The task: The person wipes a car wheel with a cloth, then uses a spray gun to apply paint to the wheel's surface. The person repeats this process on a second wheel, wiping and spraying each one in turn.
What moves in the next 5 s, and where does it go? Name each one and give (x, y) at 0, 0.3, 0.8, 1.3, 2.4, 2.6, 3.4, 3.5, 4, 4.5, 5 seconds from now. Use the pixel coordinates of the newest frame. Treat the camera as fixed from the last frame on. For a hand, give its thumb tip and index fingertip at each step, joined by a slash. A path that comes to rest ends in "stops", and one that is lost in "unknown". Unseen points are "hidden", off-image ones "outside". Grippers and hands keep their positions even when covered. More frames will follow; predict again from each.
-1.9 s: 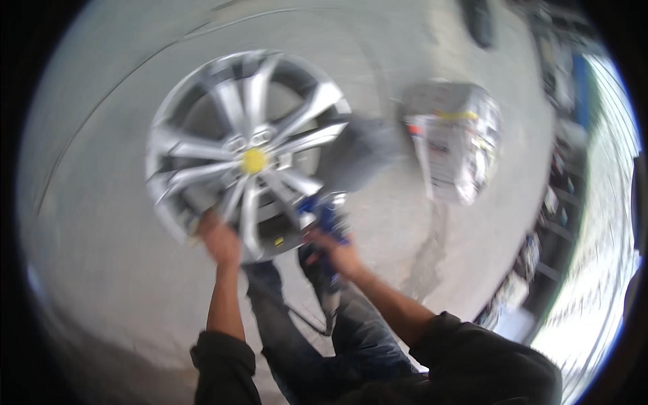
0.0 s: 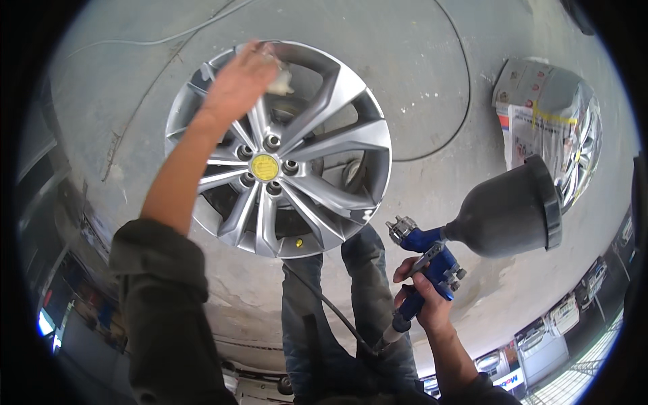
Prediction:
blue spray gun with gray cup: (435, 246) (444, 244) (444, 250) (439, 253) (416, 259) (400, 262) (330, 278) (318, 282) (264, 289) (175, 273) (163, 247)
beige wiping cloth: (274, 77) (222, 53) (336, 135) (378, 110) (220, 173) (246, 183) (202, 201) (228, 225) (293, 348) (290, 333) (286, 339)
gray air hose: (329, 304) (330, 305) (342, 304) hidden (310, 314) (301, 317) (269, 328) (263, 332) (284, 311) (279, 306) (272, 315)
left hand: (257, 77)/(271, 64) (263, 45)/(251, 18) (318, 156)/(341, 130) (401, 111)/(391, 101) (226, 195)/(227, 177) (262, 206)/(265, 186) (218, 216)/(203, 202) (250, 237)/(239, 220) (297, 334)/(304, 325) (294, 317)/(284, 319) (285, 323)/(282, 326)
right hand: (417, 275)/(409, 263) (426, 270)/(414, 262) (426, 277)/(417, 263) (419, 279)/(413, 268) (401, 286)/(396, 274) (385, 289)/(383, 279) (324, 307)/(324, 292) (315, 313)/(314, 293) (262, 316)/(255, 288) (203, 319)/(203, 274) (177, 280)/(177, 269)

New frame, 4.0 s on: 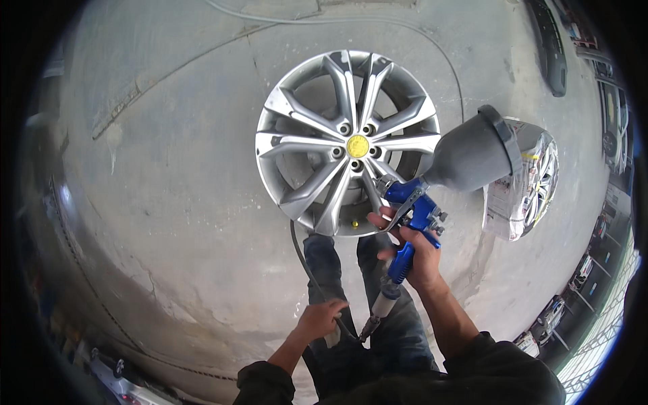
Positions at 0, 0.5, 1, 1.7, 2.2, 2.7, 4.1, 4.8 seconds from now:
blue spray gun with gray cup: (417, 197) (444, 136) (311, 159) (310, 144) (333, 106) (416, 127) (434, 60) (459, 72)
beige wiping cloth: (332, 333) (315, 325) (308, 333) (309, 328) (302, 320) (312, 321) (337, 310) (338, 306)
gray air hose: (322, 294) (303, 297) (292, 309) (289, 302) (284, 295) (292, 293) (345, 283) (346, 276)
left hand: (337, 317)/(345, 305) (322, 306)/(307, 312) (310, 315)/(302, 321) (306, 307)/(300, 313) (298, 299)/(293, 306) (311, 302)/(304, 305) (340, 289)/(336, 284) (341, 284)/(336, 279)
right hand: (406, 226)/(394, 208) (436, 179)/(421, 158) (308, 200)/(296, 195) (311, 179)/(300, 169) (322, 136)/(314, 129) (405, 157)/(396, 145) (428, 82)/(419, 81) (454, 94)/(444, 92)

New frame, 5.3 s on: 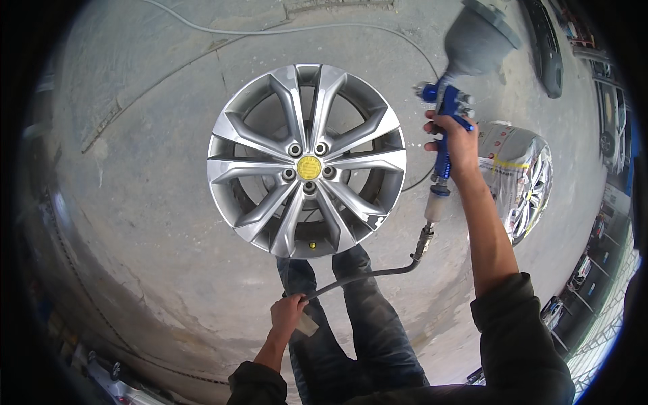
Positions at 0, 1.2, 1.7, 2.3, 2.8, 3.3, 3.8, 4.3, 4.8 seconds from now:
blue spray gun with gray cup: (447, 95) (453, 241) (418, 266) (449, 247) (411, 288) (371, 297) (371, 308) (306, 309) (318, 311)
beige wiping cloth: (306, 323) (302, 330) (256, 342) (290, 346) (284, 354) (274, 356) (260, 352) (229, 349) (235, 346)
gray air hose: (312, 295) (308, 309) (260, 325) (292, 326) (283, 336) (264, 331) (250, 327) (227, 334) (228, 330)
left hand: (308, 302)/(304, 297) (306, 312)/(304, 306) (260, 328)/(258, 323) (294, 328)/(290, 323) (285, 339)/(282, 333) (276, 342)/(275, 336) (259, 337)/(258, 331) (227, 337)/(226, 331) (228, 333)/(228, 327)
right hand: (437, 116)/(428, 113) (439, 261)/(435, 252) (404, 280)/(399, 274) (434, 261)/(432, 252) (399, 307)/(397, 295) (363, 317)/(359, 308) (358, 323)/(357, 313) (298, 324)/(294, 316) (304, 324)/(306, 316)

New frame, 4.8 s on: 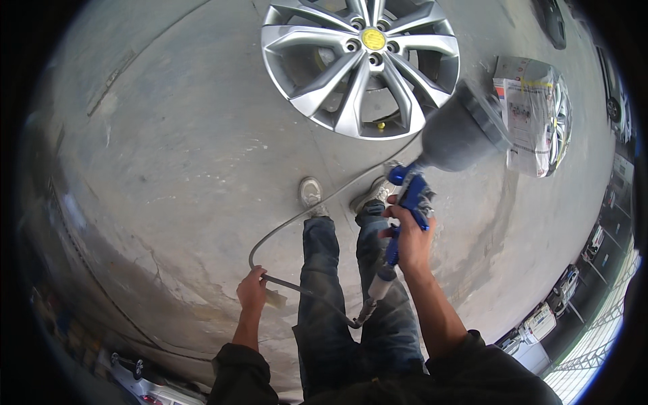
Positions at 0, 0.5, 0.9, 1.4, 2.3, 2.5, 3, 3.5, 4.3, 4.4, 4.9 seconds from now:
blue spray gun with gray cup: (413, 181) (352, 102) (377, 98) (446, 188) (508, 216) (520, 211) (539, 189) (533, 179) (502, 172) (490, 174) (486, 181)
beige wiping cloth: (273, 298) (264, 298) (301, 303) (295, 301) (320, 288) (333, 297) (359, 296) (362, 316) (351, 296) (338, 291) (334, 280)
gray air hose: (263, 276) (255, 278) (278, 272) (276, 267) (306, 249) (316, 258) (339, 255) (335, 282) (330, 260) (320, 252) (321, 238)
left hand: (264, 281)/(263, 272) (257, 282)/(255, 275) (298, 281)/(296, 273) (293, 279)/(292, 272) (321, 267)/(321, 258) (335, 276)/(333, 268) (357, 272)/(357, 262) (357, 293)/(353, 286) (352, 274)/(350, 266) (340, 268)/(337, 261) (337, 254)/(335, 246)
right hand: (396, 205)/(395, 197) (341, 141)/(330, 127) (372, 135)/(364, 130) (430, 216)/(423, 204) (504, 231)/(494, 222) (514, 225)/(507, 216) (536, 202)/(528, 193) (533, 197)/(520, 185) (505, 187)/(494, 180) (492, 188)/(481, 180) (485, 195)/(476, 186)

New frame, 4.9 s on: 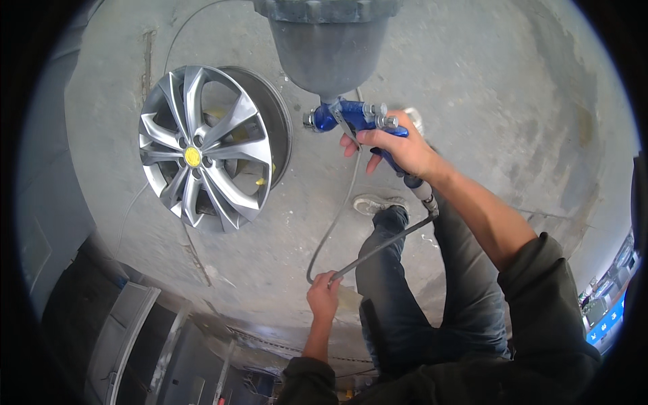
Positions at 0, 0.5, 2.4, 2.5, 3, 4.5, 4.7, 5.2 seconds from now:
blue spray gun with gray cup: (345, 113) (326, 93) outside outside (142, 20) (126, 66) (111, 99) (112, 105)
beige wiping cloth: (348, 299) (385, 274) hidden hidden hidden hidden hidden hidden
gray air hose: (312, 281) (341, 265) (409, 159) (409, 157) (420, 59) outside outside outside
left hand: (339, 278)/(334, 273) (374, 255)/(368, 250) (413, 158)/(412, 165) (413, 153)/(412, 161) (418, 45)/(435, 72) outside outside outside
right hand: (360, 135)/(347, 133) (344, 102)/(337, 111) outside outside (154, 5)/(157, 12) (119, 52)/(133, 53) (108, 83)/(118, 84) (101, 94)/(116, 94)

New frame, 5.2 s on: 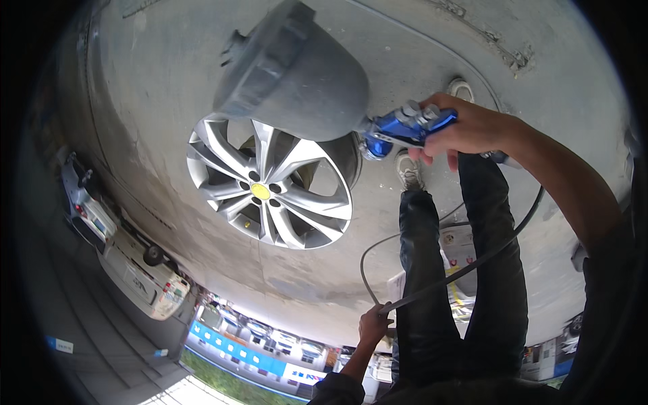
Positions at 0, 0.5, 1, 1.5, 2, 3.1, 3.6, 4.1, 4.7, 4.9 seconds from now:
blue spray gun with gray cup: (388, 127) (322, 52) (214, 43) (175, 58) (142, 86) (137, 132) (142, 171) (160, 194) (168, 206) (184, 227)
gray air hose: (384, 309) (419, 311) (446, 287) (457, 263) (517, 229) outside outside outside (130, 45) (126, 71)
left hand: (390, 311)/(387, 309) (431, 320)/(423, 314) (457, 283)/(454, 285) (468, 252)/(477, 259) (522, 210)/(541, 243) outside outside unknown
right hand: (427, 148)/(412, 118) (369, 58)/(356, 55) (234, 29)/(241, 36) (172, 38)/(191, 36) (143, 68)/(156, 67) (121, 123)/(136, 119) (129, 163)/(141, 160) (147, 181)/(154, 178) (154, 200)/(161, 196) (170, 217)/(176, 214)

